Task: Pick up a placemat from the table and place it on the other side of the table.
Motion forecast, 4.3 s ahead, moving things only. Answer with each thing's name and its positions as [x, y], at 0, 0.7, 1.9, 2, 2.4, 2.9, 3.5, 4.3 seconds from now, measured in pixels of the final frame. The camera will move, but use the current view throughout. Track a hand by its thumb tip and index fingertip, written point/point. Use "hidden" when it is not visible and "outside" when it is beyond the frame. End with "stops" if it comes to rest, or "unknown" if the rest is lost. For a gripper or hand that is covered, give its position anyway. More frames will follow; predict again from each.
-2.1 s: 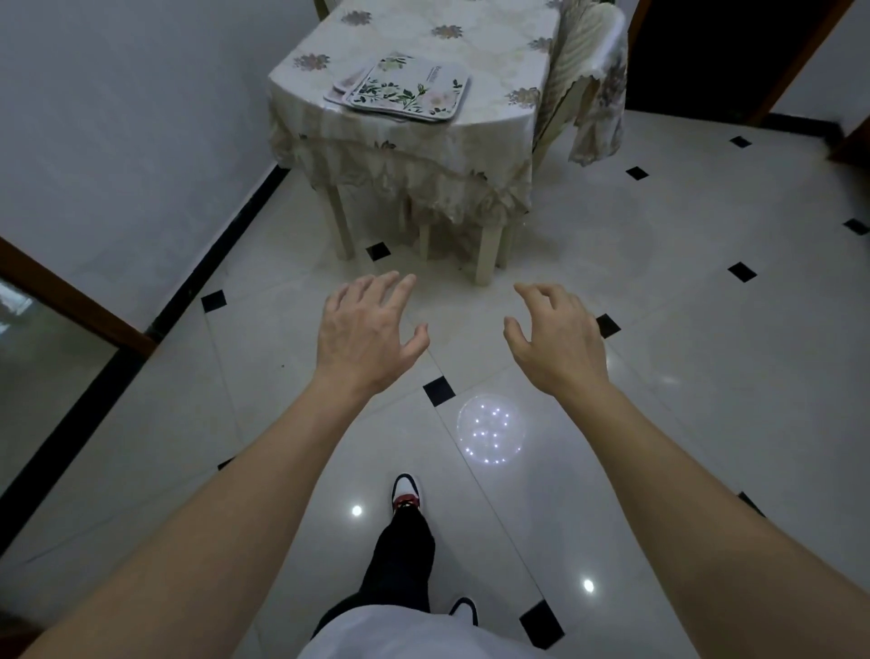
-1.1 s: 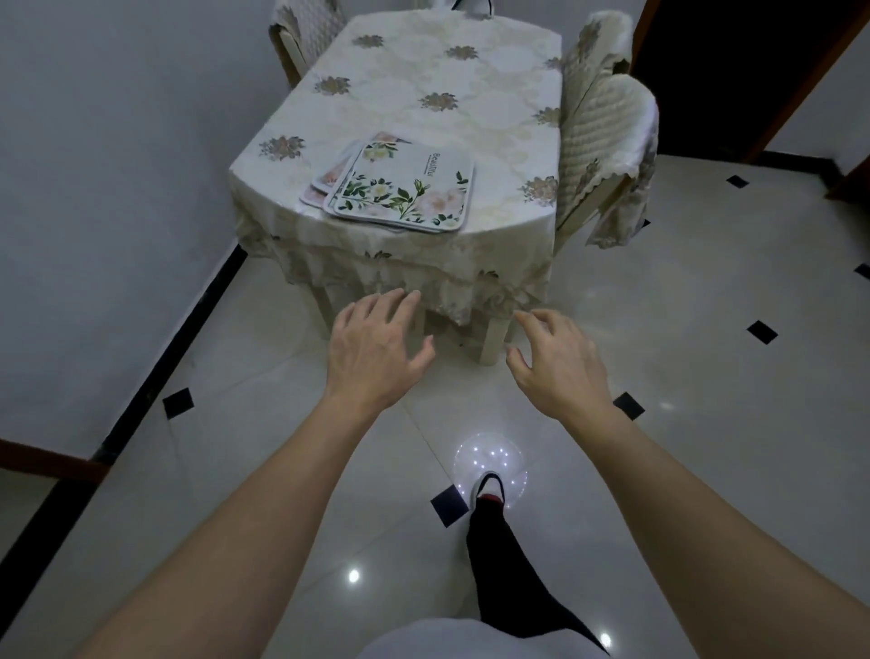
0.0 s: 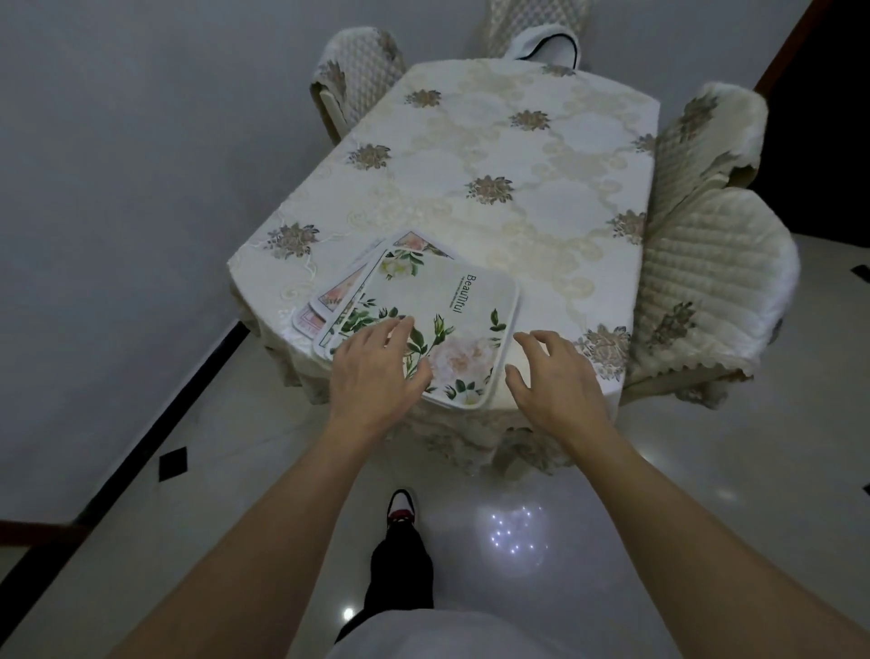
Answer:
white placemat with roses and green leaves: [424, 323] [424, 323] [438, 296] [444, 274] [482, 217] [575, 275] [720, 432] outside
left hand: [422, 359]/[405, 322] [371, 286]/[356, 271] [378, 269]/[375, 274] [381, 248]/[382, 250] [412, 179]/[408, 191] [517, 207]/[511, 216] [682, 317]/[667, 322] outside
right hand: [513, 368]/[522, 339] [485, 320]/[500, 306] [507, 287]/[505, 290] [515, 264]/[514, 267] [573, 202]/[567, 210] [688, 294]/[682, 297] outside outside

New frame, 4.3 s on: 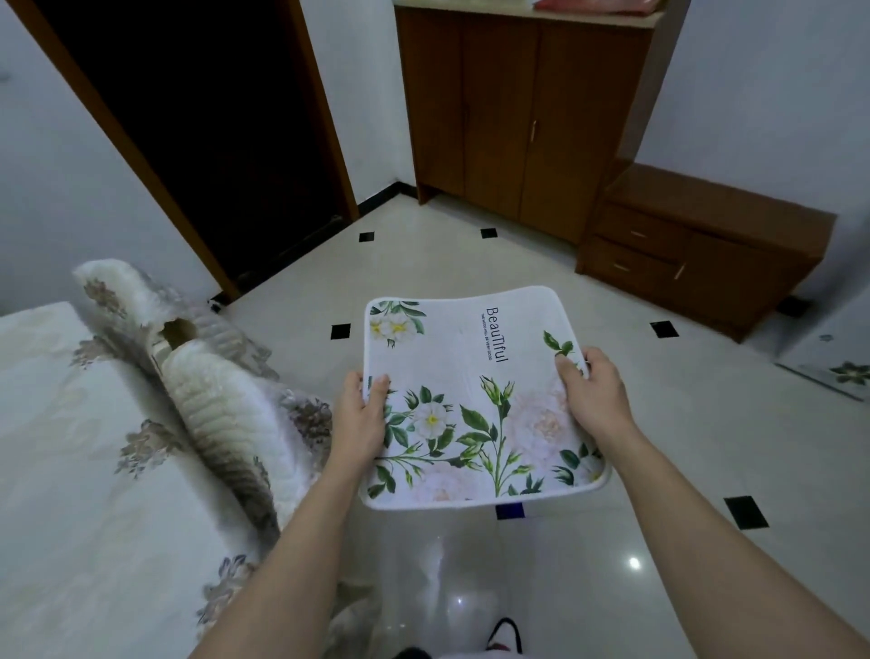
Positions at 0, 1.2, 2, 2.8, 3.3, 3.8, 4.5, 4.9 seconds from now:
white placemat with roses and green leaves: [477, 398] [358, 217] [279, 158] [131, 175] [44, 200] outside outside outside
left hand: [383, 377]/[382, 383] [299, 215]/[300, 219] [233, 160]/[234, 163] [81, 184]/[88, 190] outside/[0, 222] outside outside outside
right hand: [563, 356]/[563, 362] [400, 190]/[401, 197] [303, 136]/[305, 142] [146, 149]/[150, 155] [53, 173]/[60, 179] outside outside outside

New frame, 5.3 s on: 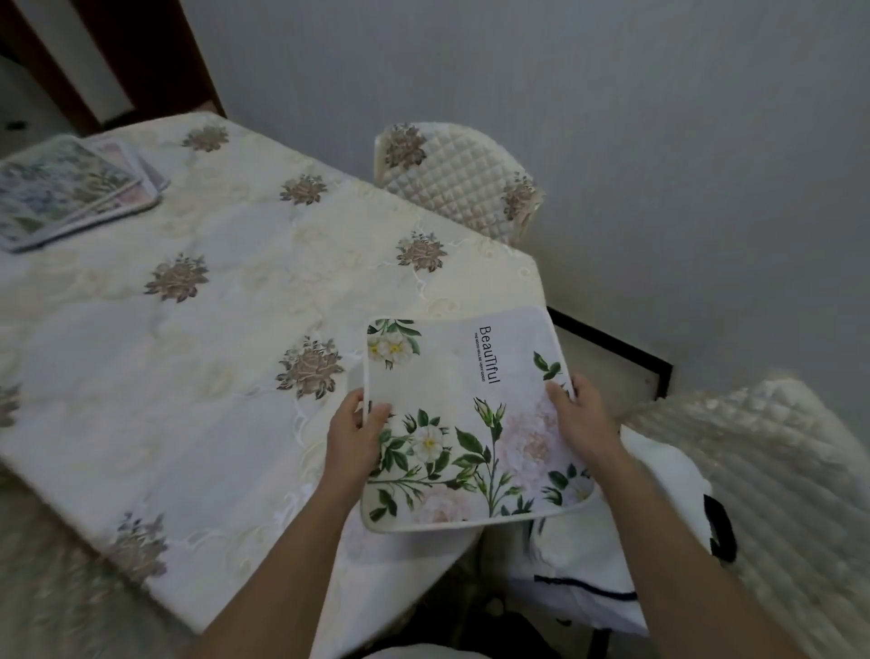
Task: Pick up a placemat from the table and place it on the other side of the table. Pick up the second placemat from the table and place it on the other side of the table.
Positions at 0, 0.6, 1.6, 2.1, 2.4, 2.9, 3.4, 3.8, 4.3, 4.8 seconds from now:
white placemat with roses and green leaves: [473, 414] [443, 400] [443, 416] [444, 421] [446, 416] [439, 419] stops
left hand: [386, 402]/[384, 397] [372, 434]/[366, 429] [405, 470]/[387, 479] [407, 474]/[389, 484] [409, 469]/[391, 478] [423, 447]/[385, 425] [412, 439]/[370, 420] [402, 424]/[365, 399] [405, 396]/[361, 361] [350, 439]/[307, 404]
right hand: [551, 382]/[547, 383] [489, 362]/[488, 355] [474, 371]/[468, 349] [477, 372]/[470, 352] [480, 368]/[472, 349] [456, 391]/[441, 368] [447, 389]/[434, 350] [448, 369]/[440, 340] [434, 355]/[425, 321] [386, 411]/[373, 371]

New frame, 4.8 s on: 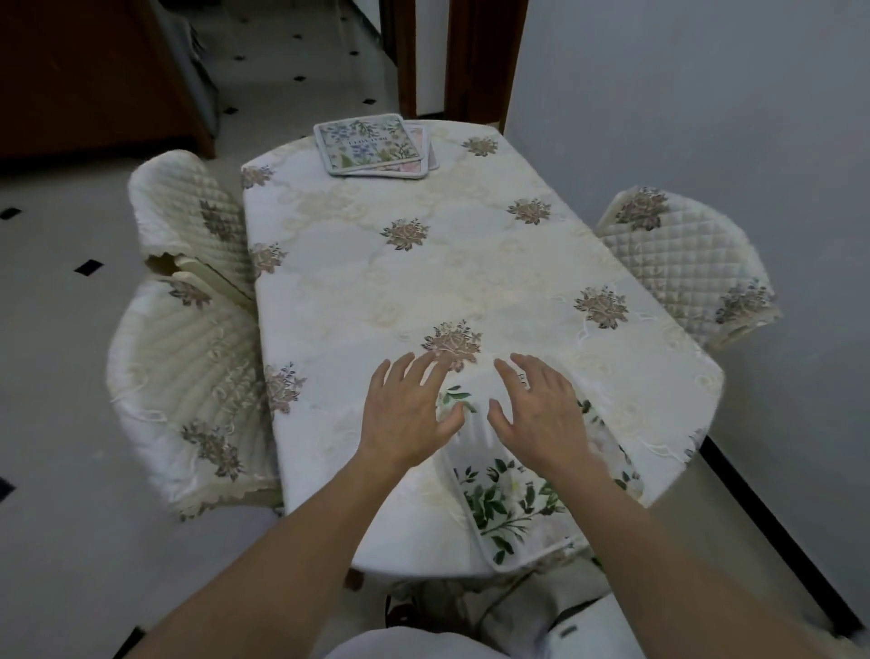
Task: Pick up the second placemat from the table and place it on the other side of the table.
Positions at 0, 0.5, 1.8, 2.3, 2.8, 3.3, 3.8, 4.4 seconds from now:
left hand: [457, 404]/[442, 359] [284, 449]/[247, 415] outside outside outside outside outside [82, 66]/[90, 58]
right hand: [496, 404]/[505, 368] [331, 423]/[329, 385] outside outside outside outside outside/[12, 102] [102, 72]/[123, 74]

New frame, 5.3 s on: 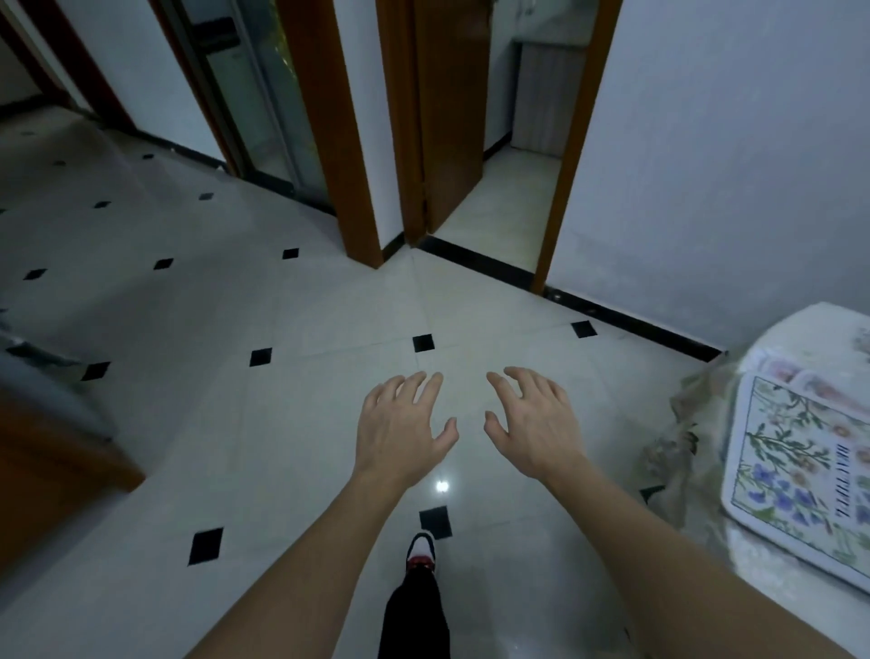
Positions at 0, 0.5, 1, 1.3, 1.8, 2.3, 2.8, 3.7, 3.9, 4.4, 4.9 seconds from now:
placemat with blue and orange wildflowers: [820, 476] [820, 476] [820, 476] [820, 476] [820, 476] [851, 474] [843, 474] outside outside outside [828, 212]
left hand: [451, 418]/[433, 382] [532, 301]/[533, 274] [689, 319]/[692, 306] [799, 336]/[807, 322] outside outside outside outside outside [861, 234]/[861, 244] [780, 171]/[781, 179]
right hand: [490, 417]/[498, 383] [570, 323]/[590, 309] [742, 349]/[768, 351] [844, 382]/outside outside outside outside/[860, 561] outside outside outside outside

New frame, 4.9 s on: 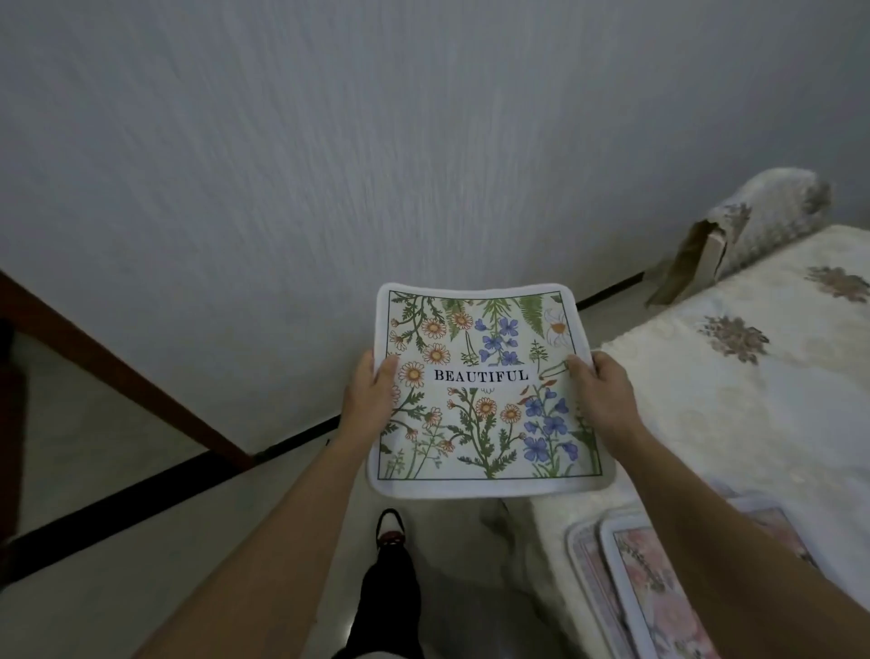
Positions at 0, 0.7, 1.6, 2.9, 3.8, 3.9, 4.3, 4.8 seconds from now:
placemat with blue and orange wildflowers: [485, 387] [467, 248] [615, 170] [774, 131] outside outside [869, 260] [839, 284]
left hand: [392, 357]/[401, 361] [416, 212]/[421, 219] [581, 135]/[583, 141] [749, 105]/[751, 109] outside outside outside outside
right hand: [571, 357]/[566, 366] [536, 251]/[535, 263] [672, 187]/[667, 194] [833, 142]/[825, 154] outside outside [868, 274]/[850, 280] [832, 298]/[821, 303]

